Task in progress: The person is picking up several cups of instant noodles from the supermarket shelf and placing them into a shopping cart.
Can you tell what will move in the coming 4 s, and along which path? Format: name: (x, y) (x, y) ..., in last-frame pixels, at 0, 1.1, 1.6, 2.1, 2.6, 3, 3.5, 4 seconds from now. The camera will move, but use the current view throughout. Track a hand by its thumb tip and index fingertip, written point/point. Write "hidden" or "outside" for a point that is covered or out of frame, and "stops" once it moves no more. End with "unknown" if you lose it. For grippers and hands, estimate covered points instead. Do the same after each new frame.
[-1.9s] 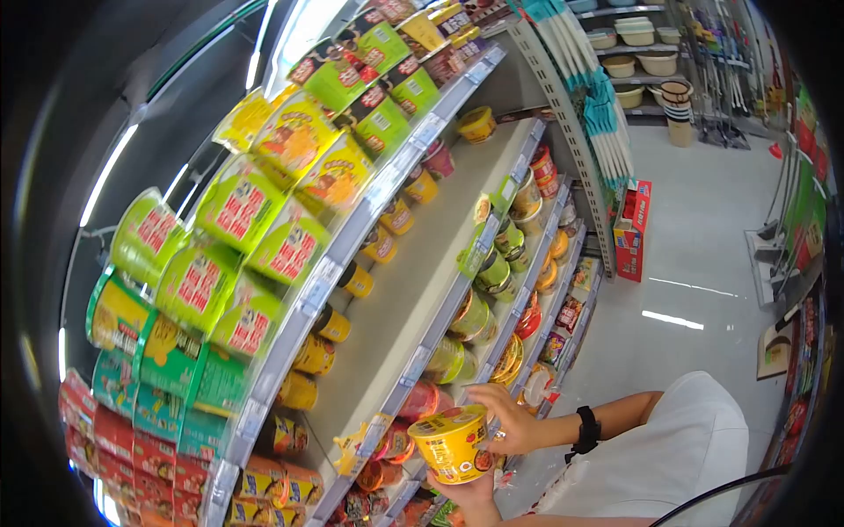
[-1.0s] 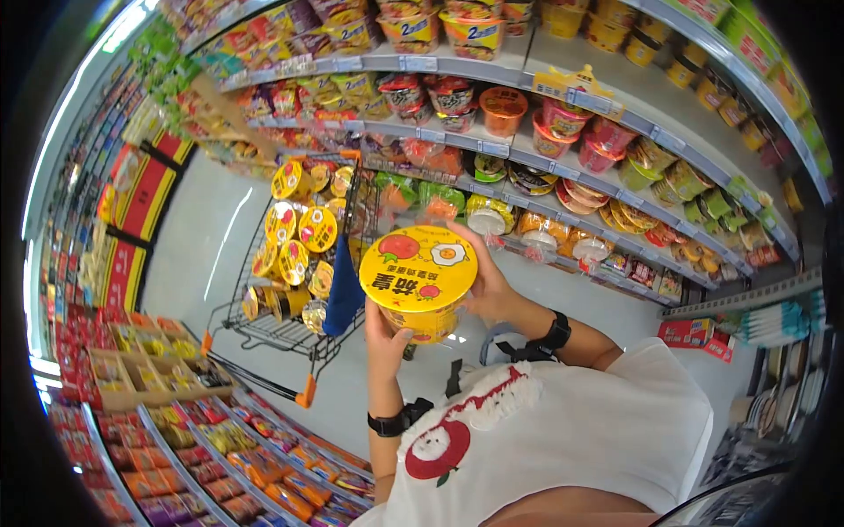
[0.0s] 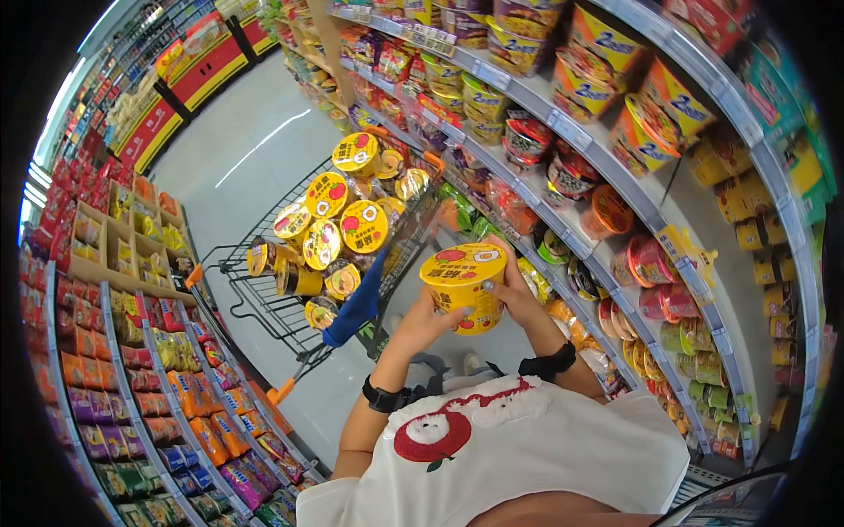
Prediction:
yellow tomato-egg noodle cup: (466, 285) (361, 170) (379, 162) (385, 176) (387, 183) stops
left hand: (466, 311)/(451, 277) (349, 173)/(348, 178) (379, 174)/(374, 173) (375, 179)/(373, 184) (379, 186)/(368, 189) (376, 184)/(365, 186) (374, 193)/(366, 185) (370, 193)/(368, 188)
right hand: (485, 286)/(495, 236) (375, 148)/(378, 139) (387, 150)/(388, 143) (392, 169)/(392, 154) (396, 175)/(397, 162) (394, 173)/(395, 163) (395, 178)/(395, 168) (396, 177)/(399, 172)

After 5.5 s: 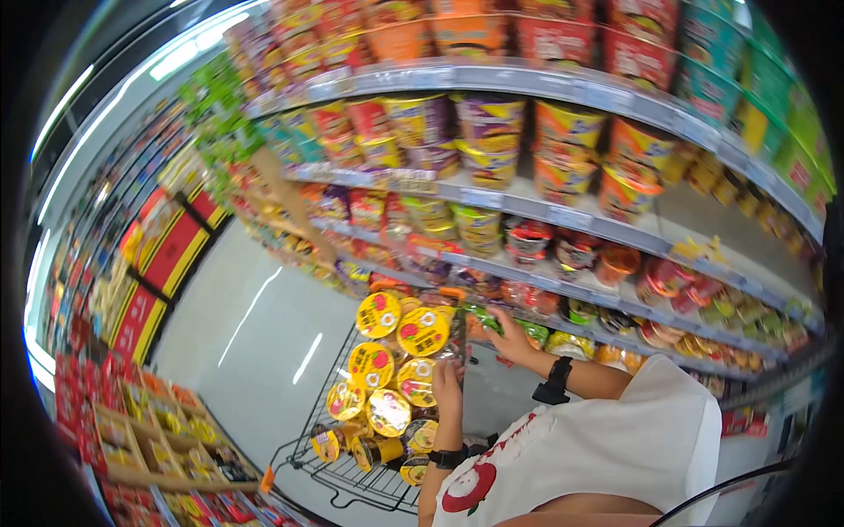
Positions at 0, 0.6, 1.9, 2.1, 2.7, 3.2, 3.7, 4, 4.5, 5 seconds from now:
orange and yellow noodle cup: (642, 149) (642, 149) (638, 154) (645, 157) (676, 201) (691, 272) (632, 302) (563, 345) (472, 405) (405, 418)
left hand: (449, 365)/(450, 357) (638, 334)/(638, 322) (637, 183)/(617, 148) (643, 200)/(627, 157) (671, 260)/(668, 216) (697, 322)/(701, 277) (651, 347)/(644, 310) (581, 377)/(562, 333) (492, 429)/(452, 389) (414, 456)/(370, 441)
right hand: (488, 331)/(490, 309) (670, 333)/(675, 316) (653, 180)/(672, 153) (655, 186)/(680, 154) (676, 243)/(708, 204) (713, 287)/(682, 264) (649, 301)/(622, 307) (583, 323)/(552, 346) (493, 374)/(464, 402) (426, 417)/(423, 395)

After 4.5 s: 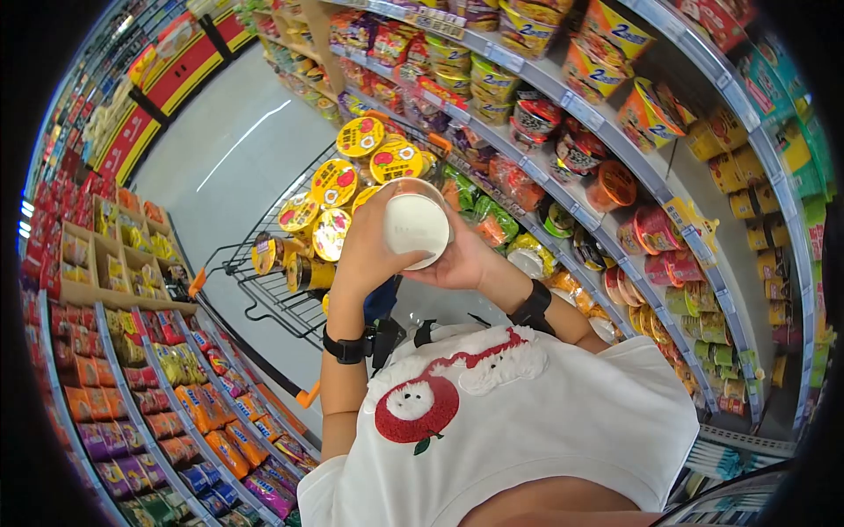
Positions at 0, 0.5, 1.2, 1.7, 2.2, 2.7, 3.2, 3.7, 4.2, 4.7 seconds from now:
orange and yellow noodle cup: (411, 223) (342, 217) (297, 272) (308, 300) (303, 303) (307, 307) stops
left hand: (421, 253)/(396, 187) (333, 258)/(296, 227) (285, 302)/(294, 294) (305, 322)/(310, 320) (308, 314)/(307, 336) (294, 323)/(312, 342) (282, 329)/(308, 339) (284, 326)/(310, 338) (288, 327)/(313, 340) (300, 325)/(318, 343)
right hand: (446, 203)/(405, 223) (361, 224)/(369, 207) (328, 284)/(301, 240) (332, 299)/(293, 271) (327, 302)/(291, 280) (333, 305)/(296, 281) (331, 304)/(297, 284) (335, 300)/(303, 282) (336, 300)/(308, 282) (333, 304)/(298, 284)

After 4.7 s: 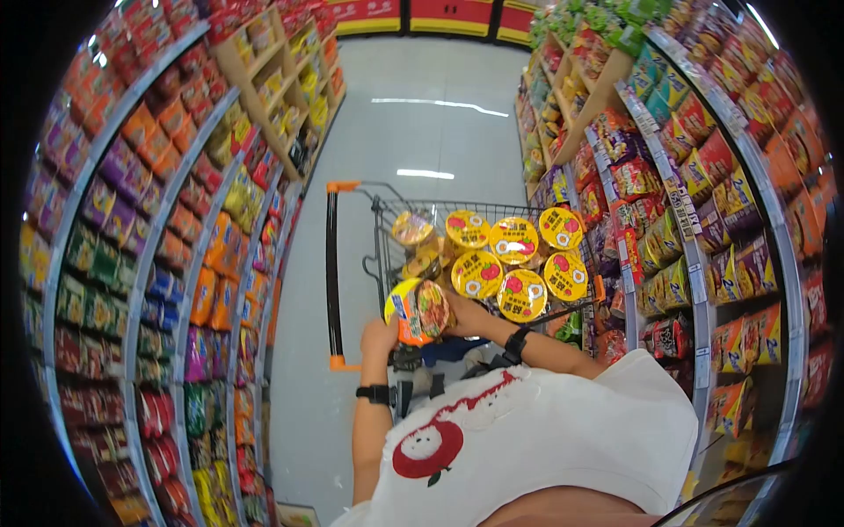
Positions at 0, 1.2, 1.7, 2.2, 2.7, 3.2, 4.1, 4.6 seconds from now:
orange and yellow noodle cup: (729, 407) (729, 407) (729, 407) (729, 407) (735, 419) (739, 416) (726, 452) (681, 458)
left hand: (397, 313)/(392, 337) (596, 403)/(609, 385) (656, 459)/(678, 443) (718, 423)/(740, 400) (727, 428)/(745, 408) (731, 428)/(749, 407) (703, 470)/(727, 443) (666, 490)/(699, 461)
right hand: (442, 330)/(434, 290) (588, 420)/(614, 400) (659, 472)/(684, 462) (709, 452)/(733, 454) (721, 439)/(740, 447) (728, 433)/(745, 444) (707, 487)/(727, 486) (685, 503)/(703, 469)

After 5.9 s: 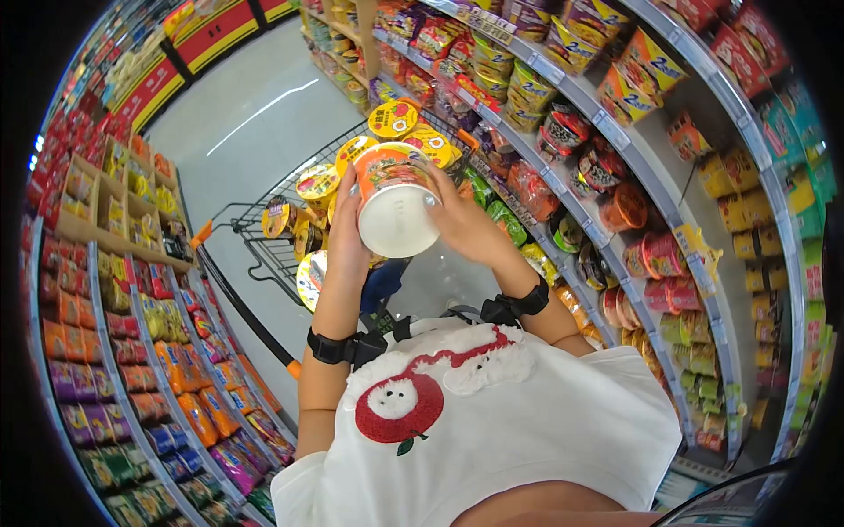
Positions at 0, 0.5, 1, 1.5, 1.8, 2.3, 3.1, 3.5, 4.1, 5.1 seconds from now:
orange and yellow noodle cup: (396, 198) (439, 169) (479, 156) (439, 122) (358, 119) (262, 209) (269, 238) (266, 238) (267, 236) (404, 193)
left hand: (350, 189)/(359, 164) (391, 161)/(396, 147) (453, 170)/(439, 146) (444, 165)/(397, 132) (373, 156)/(323, 133) (259, 230)/(249, 228) (278, 254)/(270, 256) (279, 256)/(267, 257) (275, 260)/(265, 258) (535, 163)/(531, 138)
right hand: (424, 206)/(437, 163) (453, 174)/(453, 150) (491, 154)/(471, 154) (457, 150)/(444, 141) (390, 148)/(384, 135) (301, 236)/(294, 185) (302, 242)/(310, 218) (303, 240)/(312, 227) (318, 238)/(321, 234) (552, 186)/(553, 177)

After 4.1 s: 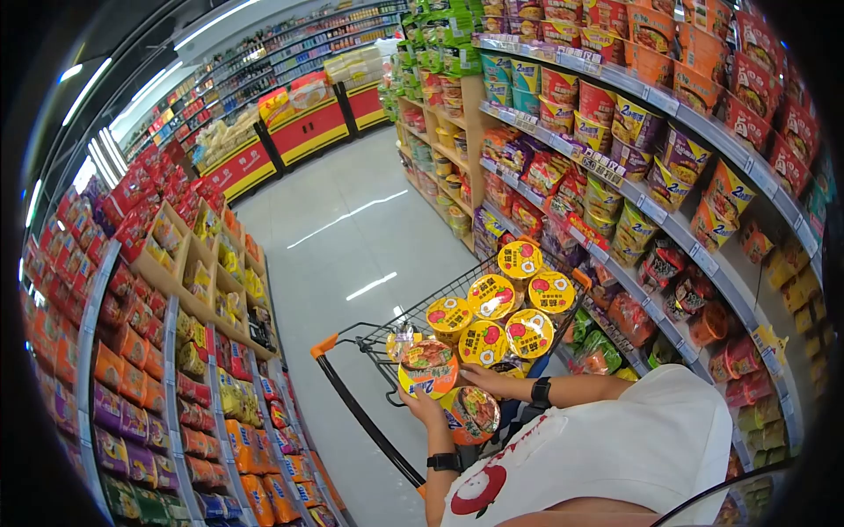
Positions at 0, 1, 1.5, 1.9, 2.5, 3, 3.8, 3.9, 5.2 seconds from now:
orange and yellow noodle cup: (429, 369) (587, 346) hidden hidden hidden hidden hidden hidden hidden
orange and yellow noodle cup: (732, 188) (732, 188) (732, 188) (732, 188) (728, 209) (728, 211) (729, 214) (730, 214) (755, 244)
left hand: (415, 387)/(401, 382) (656, 304)/(652, 283) (705, 252)/(700, 227) (724, 213)/(714, 187) (721, 209)/(708, 184) (720, 212)/(706, 183) (725, 213)/(705, 183) (728, 215)/(704, 184) (740, 293)/(743, 281)
right hand: (462, 371)/(460, 366) (663, 319)/(662, 311) (749, 281)/(748, 271) (750, 243)/(757, 228) (726, 229)/(748, 214) (727, 230)/(746, 213) (728, 231)/(745, 214) (730, 231)/(748, 214) (756, 278)/(776, 261)

